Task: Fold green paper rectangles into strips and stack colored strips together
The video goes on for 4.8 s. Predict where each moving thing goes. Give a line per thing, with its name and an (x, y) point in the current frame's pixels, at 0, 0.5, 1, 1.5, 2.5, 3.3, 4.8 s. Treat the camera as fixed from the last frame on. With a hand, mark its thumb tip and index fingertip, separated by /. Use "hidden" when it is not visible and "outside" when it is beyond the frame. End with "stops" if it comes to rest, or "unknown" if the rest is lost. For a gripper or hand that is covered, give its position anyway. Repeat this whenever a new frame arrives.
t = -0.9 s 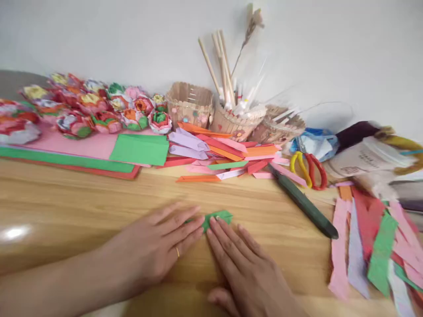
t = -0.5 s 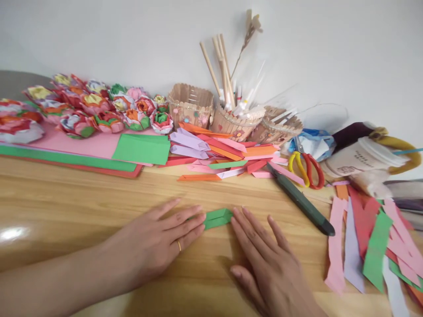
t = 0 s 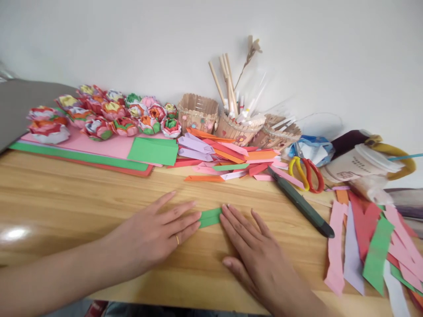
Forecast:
folded green paper strip: (210, 217) (216, 215) (212, 213) (213, 212) (210, 214) (209, 212) (245, 167)
left hand: (185, 241)/(199, 228) (208, 226)/(200, 233) (200, 210)/(199, 215) (208, 212)/(202, 219) (195, 207)/(193, 214) (200, 211)/(201, 216) (145, 176)/(144, 184)
right hand: (223, 253)/(218, 218) (227, 227)/(219, 221) (222, 207)/(222, 212) (213, 209)/(220, 214) (229, 200)/(225, 207) (219, 213)/(217, 214) (263, 173)/(257, 180)

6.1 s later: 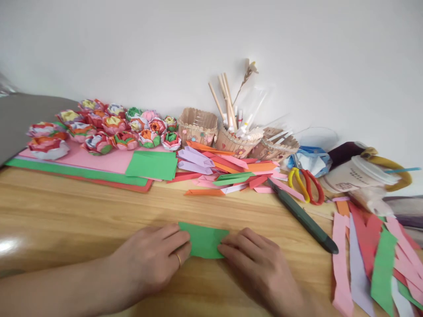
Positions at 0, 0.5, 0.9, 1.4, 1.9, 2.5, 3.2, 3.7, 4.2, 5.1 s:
green paper rectangle: (204, 240) (210, 235) (208, 236) (209, 235) (210, 233) (210, 234) (206, 235) (206, 235) (201, 236) (217, 247)
left hand: (187, 247)/(186, 255) (190, 231)/(191, 239) (186, 232)/(186, 231) (188, 226)/(185, 233) (187, 221)/(186, 235) (190, 246)/(213, 241) (158, 238)/(186, 238) (160, 243)/(183, 240) (153, 237)/(182, 244) (213, 241)/(209, 237)
right hand: (230, 252)/(219, 252) (230, 237)/(227, 240) (231, 236)/(229, 235) (232, 235)/(230, 231) (232, 235)/(231, 231) (235, 239)/(230, 235) (233, 274)/(232, 241) (191, 277)/(202, 240) (229, 271)/(226, 245) (223, 279)/(213, 251)

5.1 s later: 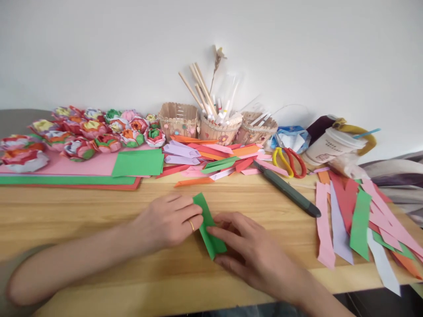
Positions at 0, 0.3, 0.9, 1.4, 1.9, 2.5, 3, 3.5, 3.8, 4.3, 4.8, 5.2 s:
green paper rectangle: (209, 226) (207, 214) (206, 205) (204, 202) (206, 201) (206, 209) (214, 230) (212, 234) stops
left hand: (201, 219)/(201, 219) (200, 222)/(200, 221) (191, 229)/(192, 229) (188, 235)/(193, 235) (192, 235)/(195, 234) (184, 218)/(195, 218) (183, 237)/(186, 239) (183, 227)/(193, 226) (186, 220)/(197, 219) (188, 222)/(198, 218) stops
right hand: (218, 254)/(206, 231) (208, 239)/(207, 234) (205, 225)/(205, 229) (206, 215)/(209, 222) (206, 211)/(208, 218) (209, 225)/(198, 222) (209, 205)/(206, 204) (207, 206)/(204, 210) (208, 214)/(204, 216) (208, 213)/(204, 216) (211, 215)/(203, 212) (223, 217)/(210, 213)

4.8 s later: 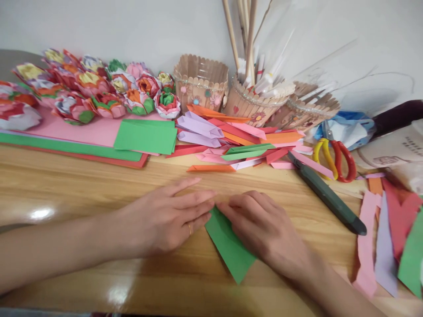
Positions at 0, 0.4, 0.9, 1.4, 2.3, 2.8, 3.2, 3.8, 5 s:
green paper rectangle: (229, 242) (232, 243) (226, 239) (218, 214) (217, 207) (219, 206) (217, 206) (222, 224) (214, 242)
left hand: (203, 222)/(213, 216) (201, 223)/(212, 216) (182, 213)/(211, 236) (201, 234)/(202, 233) (201, 235)/(202, 235) (202, 233)/(194, 241) (204, 230)/(196, 236) (189, 252)/(203, 232) (198, 222)/(208, 215)
right hand: (232, 218)/(220, 209) (249, 224)/(229, 212) (249, 251)/(240, 255) (219, 236)/(218, 234) (220, 221)/(219, 236) (220, 222)/(222, 235) (220, 227)/(218, 227) (223, 217)/(217, 208) (224, 227)/(221, 235)

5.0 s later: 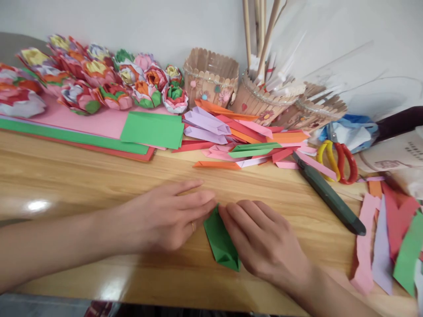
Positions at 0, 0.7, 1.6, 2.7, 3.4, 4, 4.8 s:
green paper rectangle: (221, 237) (225, 237) (227, 203) (225, 198) stops
left hand: (207, 217)/(214, 210) (204, 216)/(213, 212) (204, 219)/(206, 212) (208, 197)/(206, 207) (208, 192)/(204, 207) (209, 193)/(210, 209) (185, 209)/(208, 213)
right hand: (233, 222)/(226, 231) (240, 220)/(222, 208) (255, 224)/(242, 208) (245, 205)/(244, 216) (245, 197)/(247, 211) (246, 217)/(227, 206) (269, 228)/(246, 210)

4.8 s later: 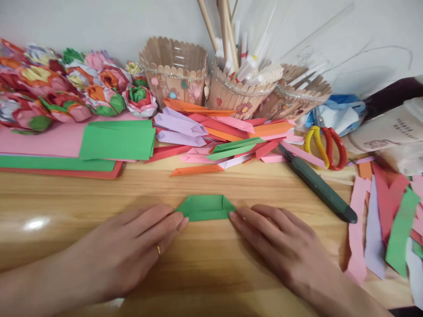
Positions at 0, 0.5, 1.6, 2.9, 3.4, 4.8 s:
green paper rectangle: (205, 208) (197, 220) (195, 225) (194, 211) (196, 210) (199, 206)
left hand: (156, 230)/(187, 227) (185, 212)/(188, 194) (170, 246)/(186, 238) (177, 213)/(175, 224) (179, 208)/(174, 218) (161, 229)/(187, 219)
right hand: (253, 235)/(230, 216) (216, 309)/(189, 277) (218, 232)/(211, 213) (216, 211)/(218, 219) (216, 207)/(219, 219) (209, 247)/(194, 219)

